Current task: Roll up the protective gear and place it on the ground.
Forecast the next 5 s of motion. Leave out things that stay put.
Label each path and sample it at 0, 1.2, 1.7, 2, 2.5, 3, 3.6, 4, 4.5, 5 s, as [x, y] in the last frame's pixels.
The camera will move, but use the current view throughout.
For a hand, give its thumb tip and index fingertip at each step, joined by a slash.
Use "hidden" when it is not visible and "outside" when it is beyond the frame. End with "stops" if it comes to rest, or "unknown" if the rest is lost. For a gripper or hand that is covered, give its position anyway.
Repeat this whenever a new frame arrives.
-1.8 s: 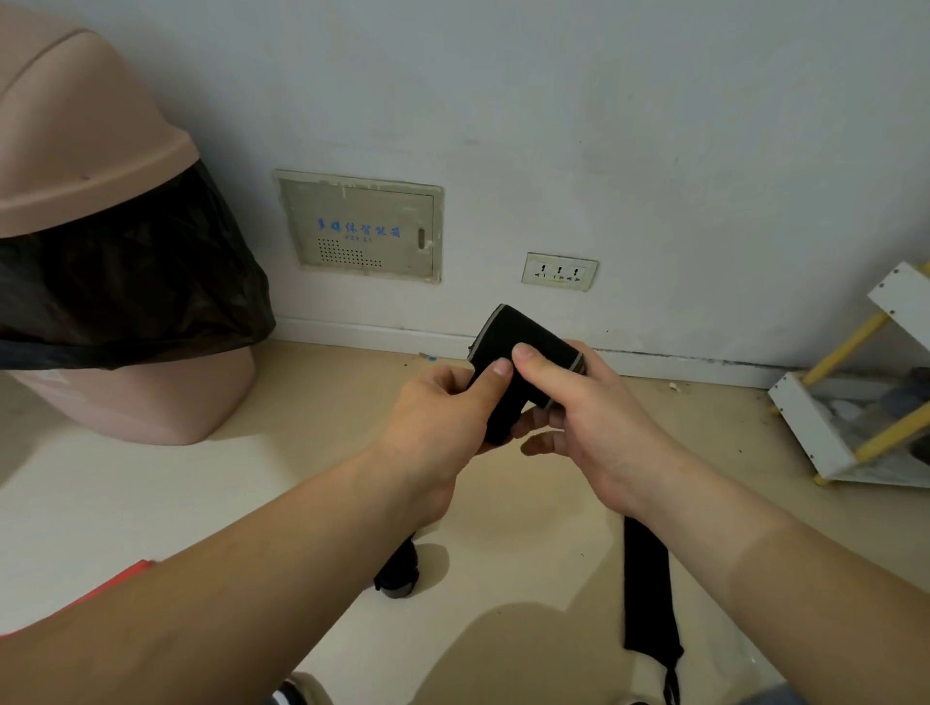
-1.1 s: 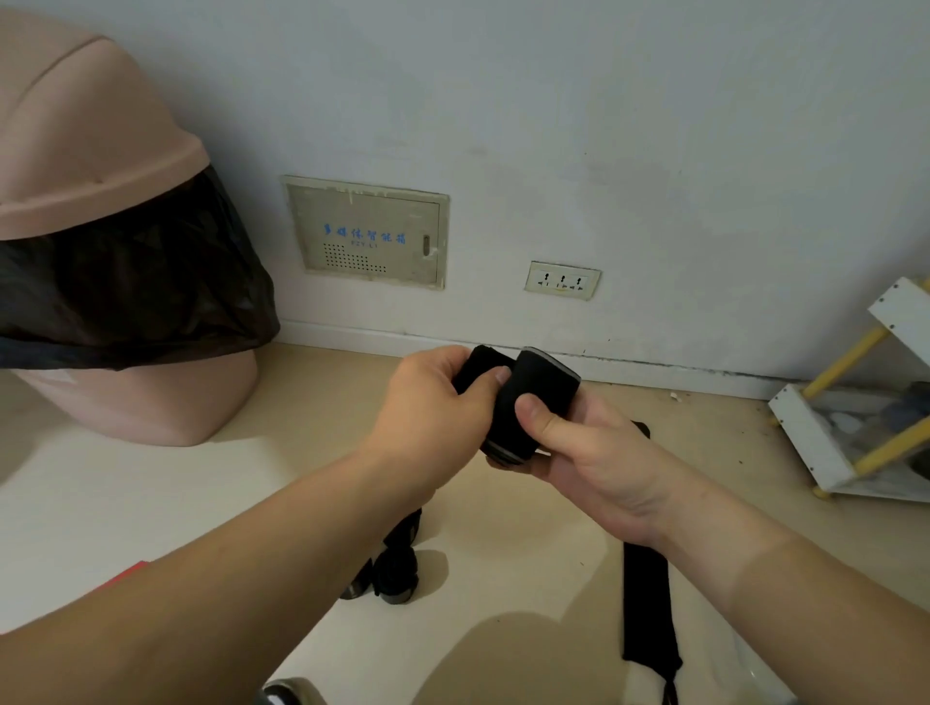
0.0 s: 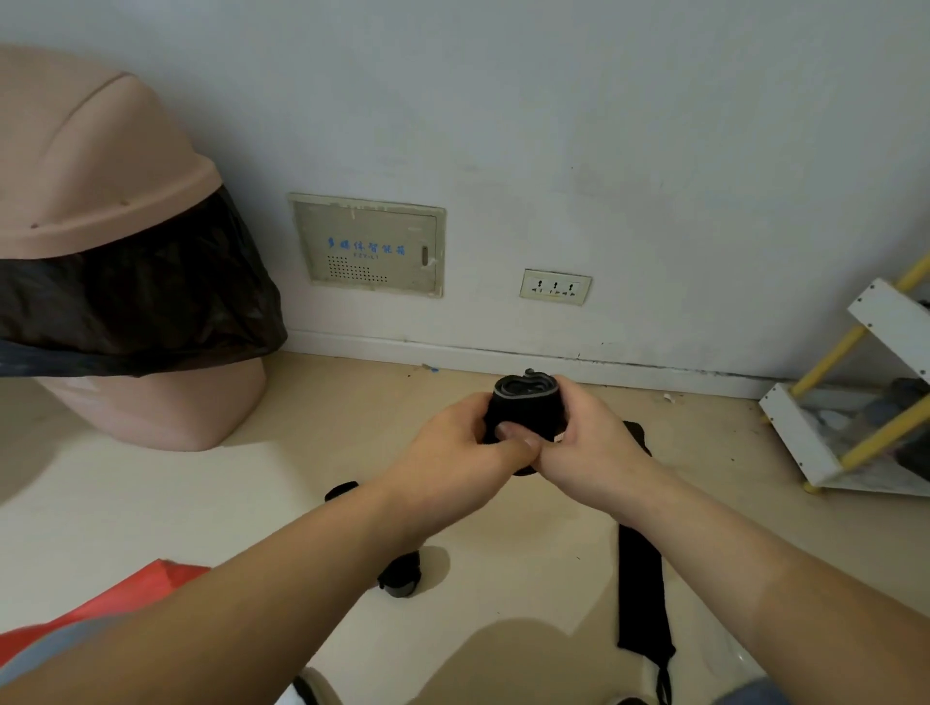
black wrist wrap with grey edge: [525, 413] [470, 547] [450, 535] [453, 541] [458, 552] stops
black wrist wrap with yellow lettering: [641, 567] [641, 567] [641, 567] [641, 567] [641, 567] [577, 482] [557, 482] [523, 480] [507, 472] [477, 445]
left hand: [530, 439]/[537, 414] [464, 557]/[466, 540] [438, 555]/[441, 535] [465, 545]/[467, 526] [583, 606]/[578, 586] [537, 583]/[531, 589] [525, 509]/[530, 525] [489, 407]/[492, 428] [500, 408]/[533, 399] [479, 336]/[485, 339]
right hand: [503, 431]/[509, 395] [496, 521]/[493, 530] [490, 547]/[484, 557] [536, 556]/[533, 567] [617, 594]/[628, 596] [553, 586]/[548, 601] [530, 507]/[539, 497] [533, 426]/[534, 436] [534, 369]/[522, 394] [519, 337]/[501, 348]

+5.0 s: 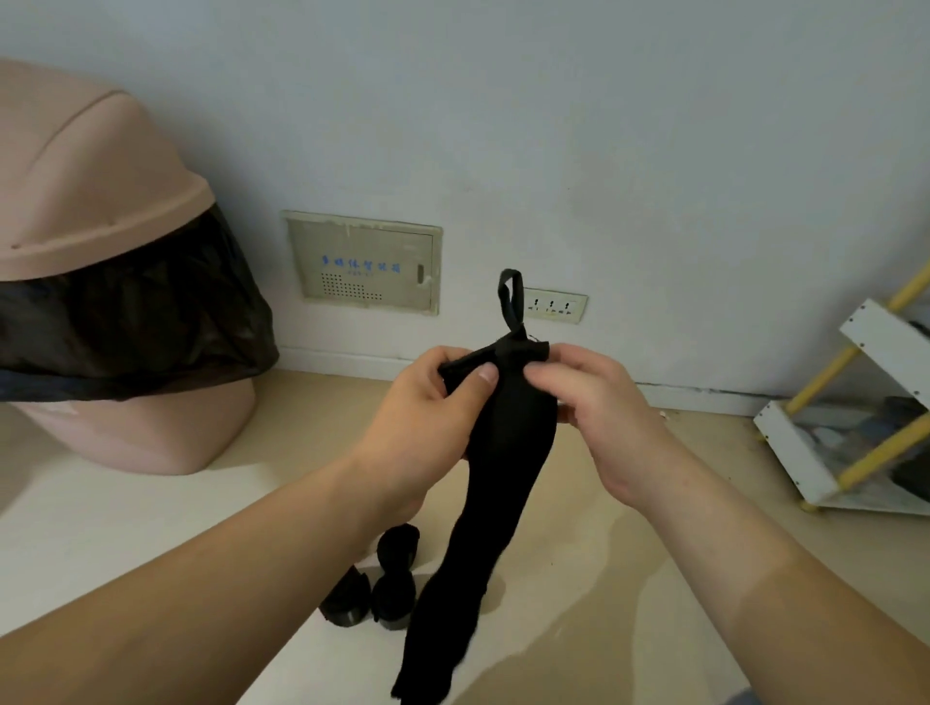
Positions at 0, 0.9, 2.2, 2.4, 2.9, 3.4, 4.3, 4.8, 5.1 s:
black wrist wrap with yellow lettering: [491, 494] [485, 502] [503, 546] [497, 535] [477, 487] [468, 520] [490, 517] [471, 494] [492, 491]
left hand: [485, 367]/[490, 369] [495, 401]/[502, 406] [497, 395]/[517, 386] [494, 394]/[511, 381] [482, 399]/[490, 396] [468, 408]/[490, 392] [481, 379]/[499, 405] [485, 417]/[490, 392] [490, 423]/[492, 397]
right hand: [528, 370]/[507, 379] [538, 391]/[540, 390] [508, 395]/[497, 395] [505, 391]/[495, 393] [501, 382]/[497, 371] [500, 408]/[488, 397] [514, 400]/[500, 385] [498, 390]/[492, 382] [501, 400]/[498, 387]

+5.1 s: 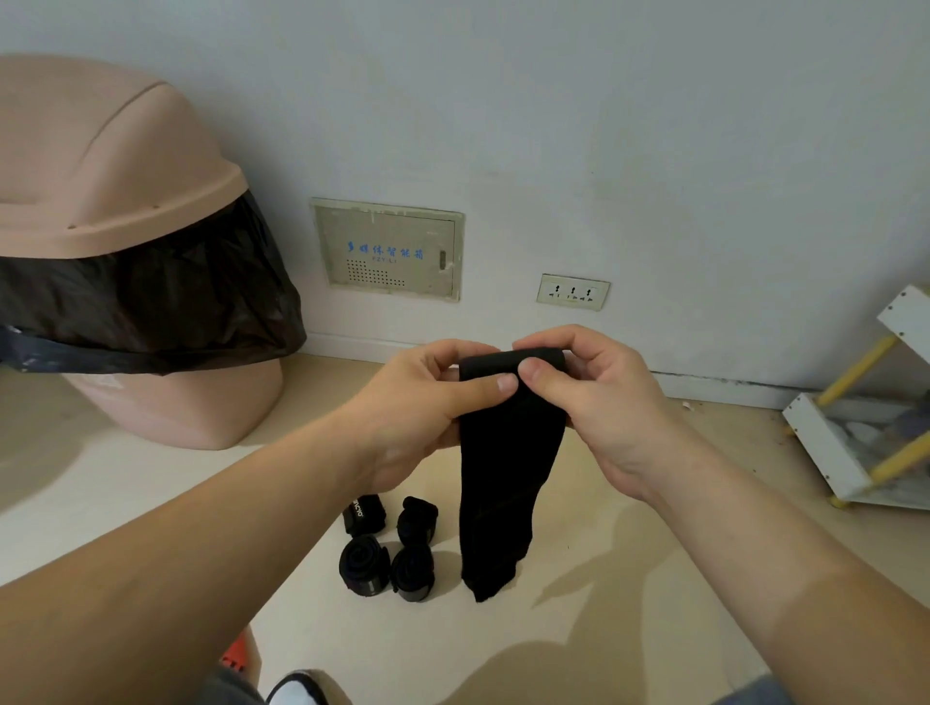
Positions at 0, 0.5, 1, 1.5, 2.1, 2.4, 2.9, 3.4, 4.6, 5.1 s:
black wrist wrap with yellow lettering: [507, 458] [484, 472] [512, 438] [479, 467] [498, 442] [521, 466] [509, 449] [503, 442] [511, 440] [514, 426]
left hand: [506, 388]/[508, 365] [497, 365]/[500, 355] [493, 340]/[511, 369] [511, 343]/[511, 331] [490, 377]/[508, 315] [500, 353]/[515, 368] [515, 359]/[511, 342] [505, 368]/[509, 334] [512, 401]/[513, 348] [500, 329]/[507, 357]
right hand: [517, 367]/[514, 353] [504, 358]/[503, 331] [512, 375]/[505, 346] [507, 339]/[500, 330] [511, 330]/[486, 355] [509, 371]/[509, 368] [519, 327]/[494, 360] [544, 318]/[475, 371] [518, 330]/[481, 371] [510, 377]/[502, 342]

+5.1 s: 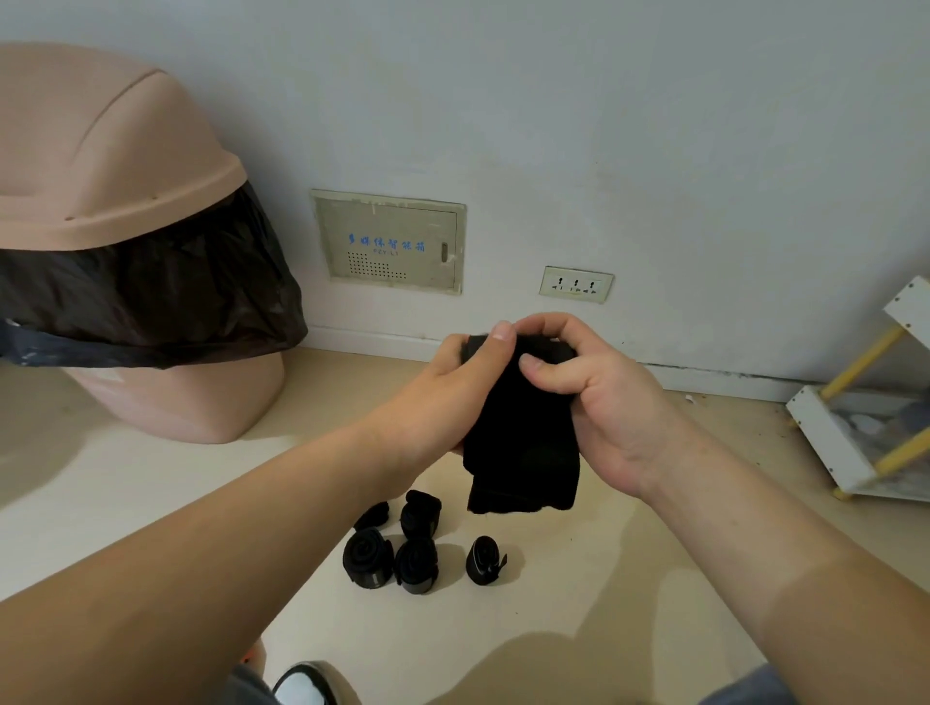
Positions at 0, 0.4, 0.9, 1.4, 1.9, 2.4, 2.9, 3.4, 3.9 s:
black wrist wrap with yellow lettering: [522, 419] [515, 419] [517, 393] [527, 357] [536, 353] [508, 338] [512, 381] [547, 384] [552, 391]
left hand: [508, 319]/[514, 349] [515, 346]/[508, 345] [495, 342]/[472, 340] [527, 391]/[513, 370] [514, 375]/[493, 385] [484, 361]/[467, 356] [475, 362]/[465, 342] [498, 384]/[531, 363] [513, 360]/[541, 364]
right hand: [518, 368]/[509, 334] [528, 321]/[500, 321] [532, 327]/[505, 353] [546, 328]/[529, 336] [543, 347]/[563, 325] [501, 361]/[535, 326] [502, 391]/[499, 357] [511, 384]/[552, 354] [530, 343]/[542, 359]

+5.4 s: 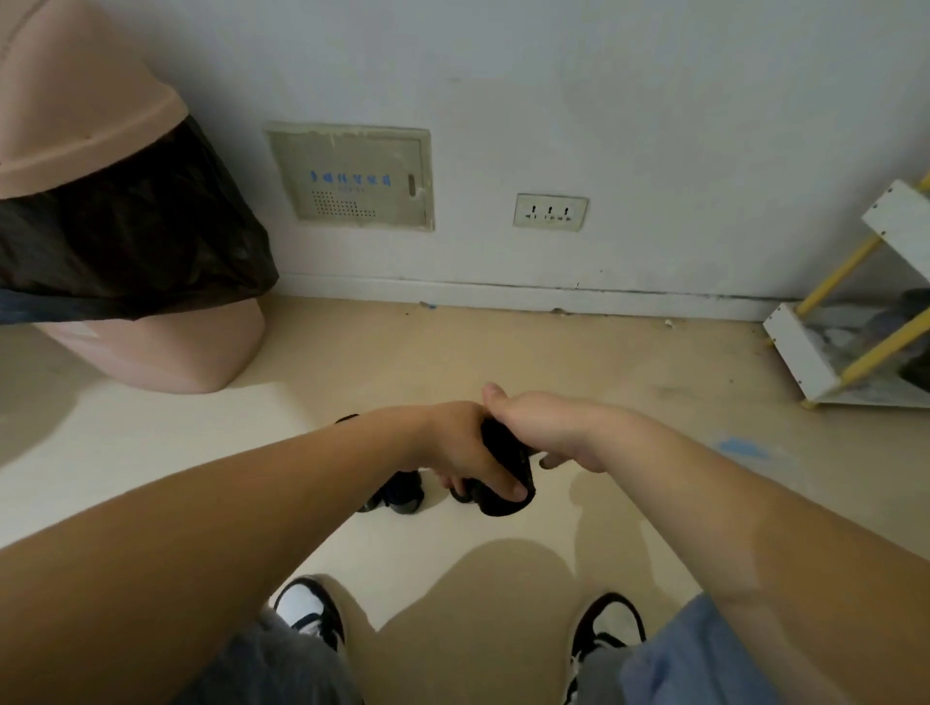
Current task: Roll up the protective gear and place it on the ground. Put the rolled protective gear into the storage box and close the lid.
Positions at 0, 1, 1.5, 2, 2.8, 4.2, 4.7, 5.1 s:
black wrist wrap with yellow lettering: [501, 468] [451, 514] [430, 522] stops
clear storage box with blue latches: [756, 468] [756, 468] [756, 468] [757, 496] [516, 469] [542, 480] [542, 484] [540, 468]
clear box lid with blue handle: [764, 465] [764, 465] [764, 465] [770, 492] [520, 459] [546, 470] [548, 472] [543, 455]
left hand: [524, 492]/[511, 455] [468, 512]/[444, 493] [601, 530]/[598, 525] [595, 523]/[594, 521] [480, 512]/[476, 523] [519, 522]/[480, 504] [489, 545]/[484, 507] [507, 498]/[490, 497]
right hand: [480, 381]/[488, 420] [523, 487]/[530, 510] [673, 518]/[682, 515] [684, 533]/[706, 525] [535, 471]/[547, 454] [573, 520]/[583, 517] [582, 518]/[586, 517] [590, 490]/[594, 490]

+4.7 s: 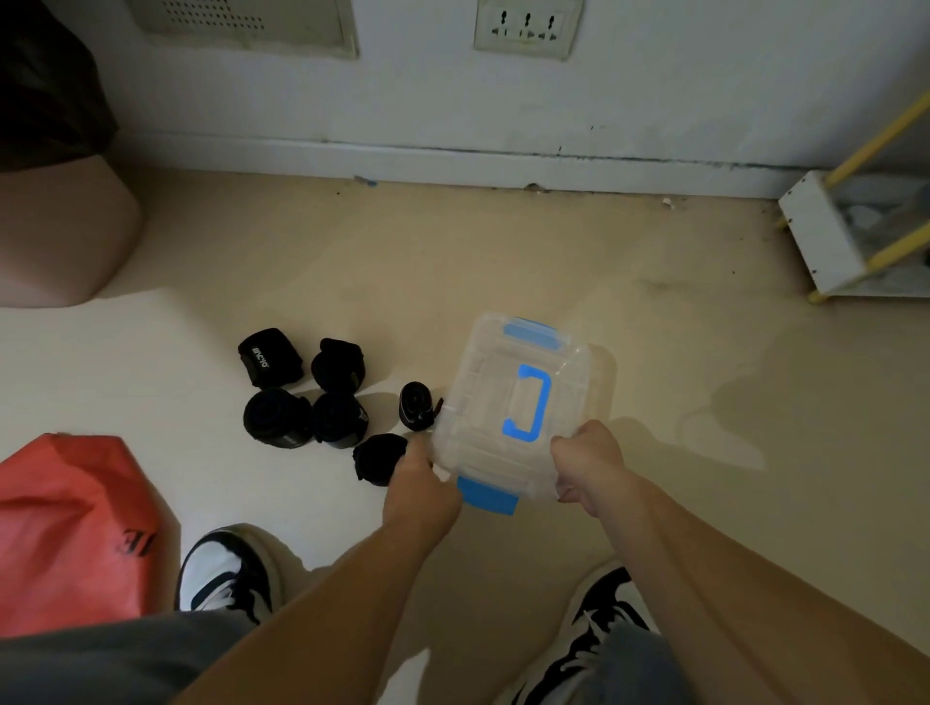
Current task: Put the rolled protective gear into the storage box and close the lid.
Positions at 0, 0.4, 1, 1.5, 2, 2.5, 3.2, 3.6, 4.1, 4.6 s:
black wrist wrap with grey edge: [417, 406] [417, 406] [417, 406] [417, 406] [417, 406] [401, 412] [380, 386] [499, 367] [520, 393] [511, 390]
black wrist wrap with yellow lettering: [378, 459] [378, 459] [378, 459] [378, 459] [378, 459] [391, 444] [395, 473] [419, 392] [496, 400] hidden
clear storage box with blue latches: [511, 417] [508, 399] [491, 410] [500, 413] stops
clear box lid with blue handle: [519, 404] [511, 383] [513, 374] [699, 285] [612, 443] [594, 431] stops
left hand: [444, 490]/[439, 442] [466, 434]/[446, 432] [454, 382]/[442, 410] [510, 413]/[498, 402] [443, 457]/[439, 436] [398, 469]/[401, 453] [377, 486]/[382, 452] [390, 360]/[383, 360] [503, 400]/[489, 382] [472, 396]/[482, 378]
right hand: [559, 449]/[564, 447] [570, 417]/[575, 415] [553, 392]/[566, 408] [650, 335]/[688, 352] [579, 420]/[600, 437] [404, 429]/[385, 394] [370, 401]/[383, 371] [480, 363]/[501, 352] [517, 397]/[524, 384] [507, 388]/[526, 370]

